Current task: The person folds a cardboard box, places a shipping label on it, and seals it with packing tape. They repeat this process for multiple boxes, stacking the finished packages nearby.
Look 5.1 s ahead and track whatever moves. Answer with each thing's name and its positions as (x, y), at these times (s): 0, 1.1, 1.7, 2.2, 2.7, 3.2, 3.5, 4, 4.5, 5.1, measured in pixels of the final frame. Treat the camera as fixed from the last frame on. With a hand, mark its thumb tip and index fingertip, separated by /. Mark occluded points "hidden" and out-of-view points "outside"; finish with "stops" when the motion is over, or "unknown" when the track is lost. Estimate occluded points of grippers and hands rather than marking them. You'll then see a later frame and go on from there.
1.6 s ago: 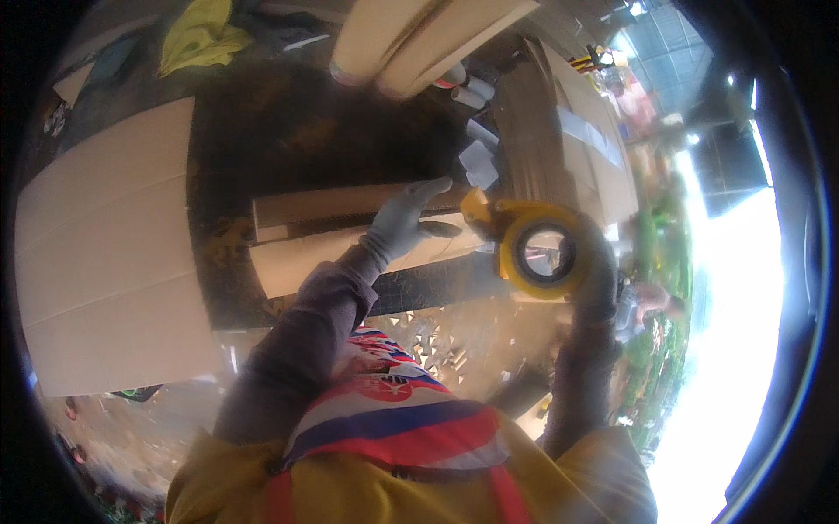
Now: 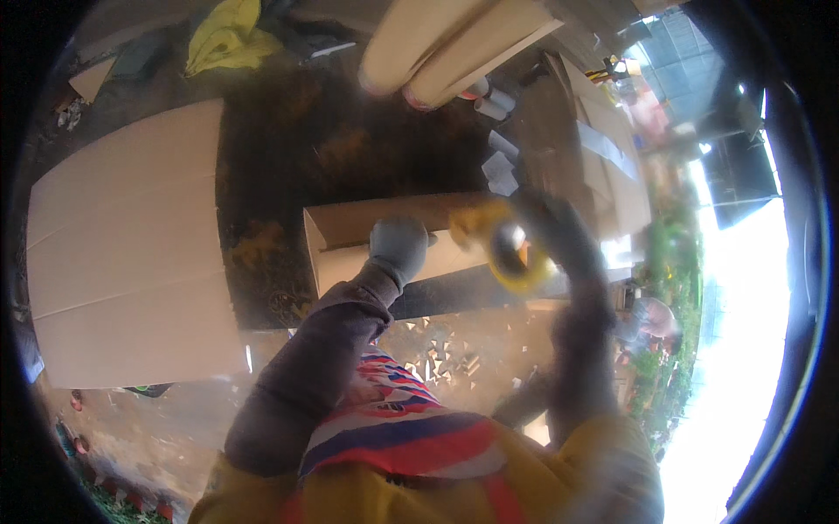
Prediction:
long folded cardboard box: (393, 238) (415, 237) (441, 233) (394, 251) (384, 254) (437, 238) (432, 241) (426, 238) (416, 244) (416, 247)
yellow tape dispenser: (509, 246) (416, 301) (407, 324) (540, 200) (436, 161) stops
orange utility knife: hidden (522, 267) (522, 267) (522, 267) (522, 267) (521, 252) (514, 278) (487, 257) (495, 264) (476, 259)
left hand: (428, 241)/(411, 239) (392, 268)/(380, 245) (429, 240)/(429, 226) (346, 257)/(362, 219) (413, 231)/(402, 222) (461, 244)/(466, 213) (464, 256)/(470, 227) (469, 253)/(467, 233) (473, 247)/(468, 225) (474, 247)/(470, 228)
right hand: (499, 216)/(495, 214) (415, 288)/(417, 276) (393, 302)/(405, 292) (532, 233)/(536, 206) (439, 182)/(436, 171) (514, 261)/(522, 256) (504, 284)/(503, 279) (472, 263)/(469, 269) (478, 268)/(470, 265) (461, 274)/(458, 256)

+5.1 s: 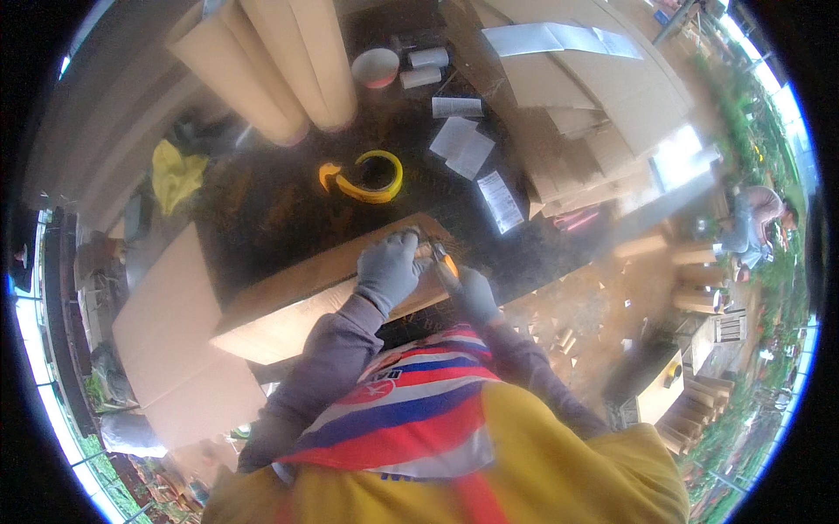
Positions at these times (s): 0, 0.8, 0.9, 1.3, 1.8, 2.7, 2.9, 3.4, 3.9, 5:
orange utility knife: (447, 263) (453, 272) (455, 270) (454, 260) (438, 230) (477, 245) (482, 253) (482, 266) (481, 280) (481, 280)
white shipping label: (499, 202) (499, 202) (499, 202) (499, 202) (499, 202) (499, 202) (499, 202) (499, 202) (499, 202) (432, 216)
left hand: (425, 257)/(412, 238) (429, 259)/(413, 243) (431, 259)/(414, 244) (429, 259)/(415, 245) (422, 257)/(413, 227) (421, 267)/(405, 232) (425, 276)/(405, 234) (429, 284)/(401, 235) (426, 273)/(430, 246) (378, 288)/(381, 282)
right hand: (447, 281)/(439, 262) (452, 287)/(453, 277) (449, 284)/(447, 269) (444, 272)/(451, 273) (438, 245)/(443, 254) (471, 259)/(473, 254) (487, 268)/(496, 256) (464, 201)/(459, 208) (518, 226)/(526, 220) (439, 242)/(430, 231)

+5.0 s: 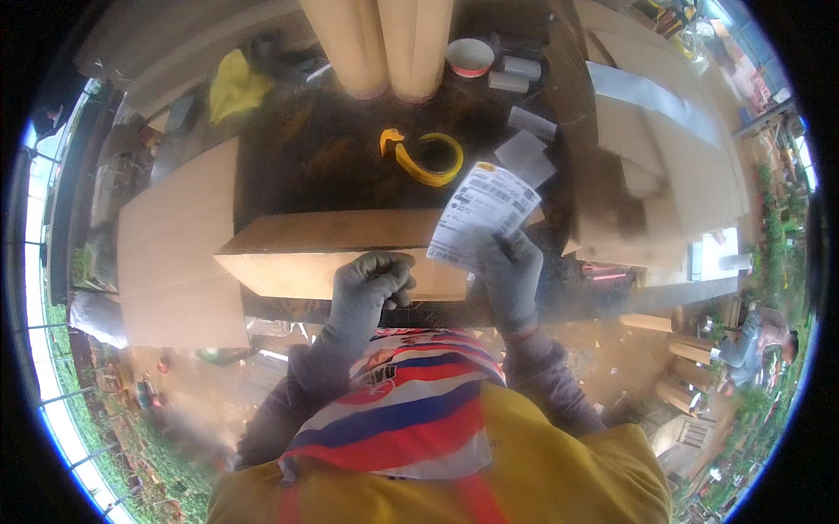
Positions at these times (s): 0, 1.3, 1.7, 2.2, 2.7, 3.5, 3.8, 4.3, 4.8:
yellow tape dispenser: (425, 159) (425, 159) (425, 159) (425, 159) (425, 159) (425, 159) (424, 159) (471, 169) (380, 175)
white shipping label: (481, 216) (317, 243) (330, 242) (321, 184) (356, 225) (337, 231) (340, 233) (326, 230) (326, 230)
white label backing paper: hidden hidden hidden (177, 261) (192, 250) stops
left hand: (405, 266)/(410, 261) (355, 277)/(355, 271) (348, 275)/(343, 266) (149, 283)/(134, 269) (350, 277)/(349, 227) (380, 277)/(369, 237) (357, 281)/(353, 235) (397, 270)/(401, 218) (355, 255)/(343, 239)
right hand: (480, 244)/(475, 230) (362, 286)/(361, 264) (391, 261)/(382, 249) (370, 179)/(369, 172) (391, 229)/(386, 208) (450, 192)/(448, 157) (444, 185)/(434, 157) (488, 176)/(502, 140) (387, 153)/(388, 145)

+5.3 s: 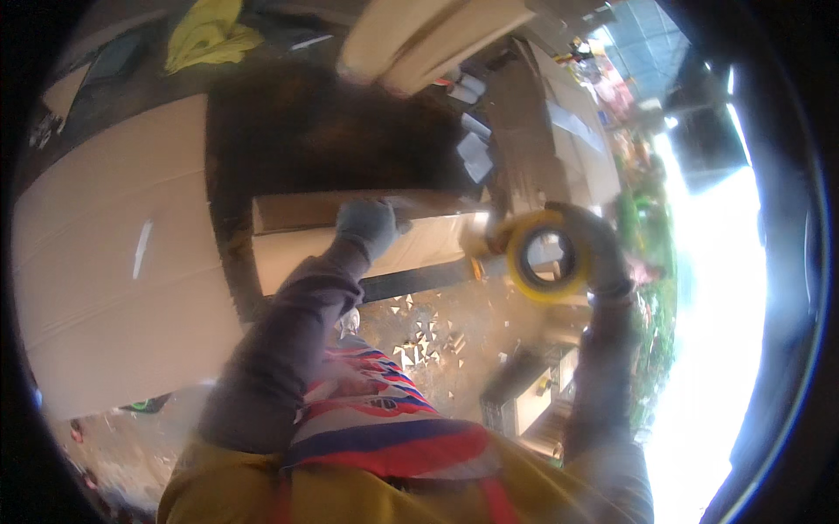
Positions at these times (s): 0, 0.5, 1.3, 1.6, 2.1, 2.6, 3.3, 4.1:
long folded cardboard box: (367, 240) (357, 237) (357, 237) (357, 237) (366, 234) (361, 233) (367, 235) (384, 230)
yellow tape dispenser: (537, 253) (512, 252) (495, 263) (486, 276) (480, 196) (465, 211) (403, 166) (388, 289)
left hand: (409, 221)/(396, 209) (467, 238)/(455, 207) (442, 227)/(435, 202) (414, 225)/(413, 211) (401, 226)/(388, 199) (405, 228)/(391, 214) (362, 240)/(337, 238) (409, 226)/(401, 213)
right hand: (566, 222)/(547, 219) (555, 257)/(530, 244) (526, 266)/(522, 247) (506, 281)/(504, 259) (529, 176)/(510, 171) (468, 190)/(465, 184) (408, 150)/(410, 145) (373, 265)/(376, 256)

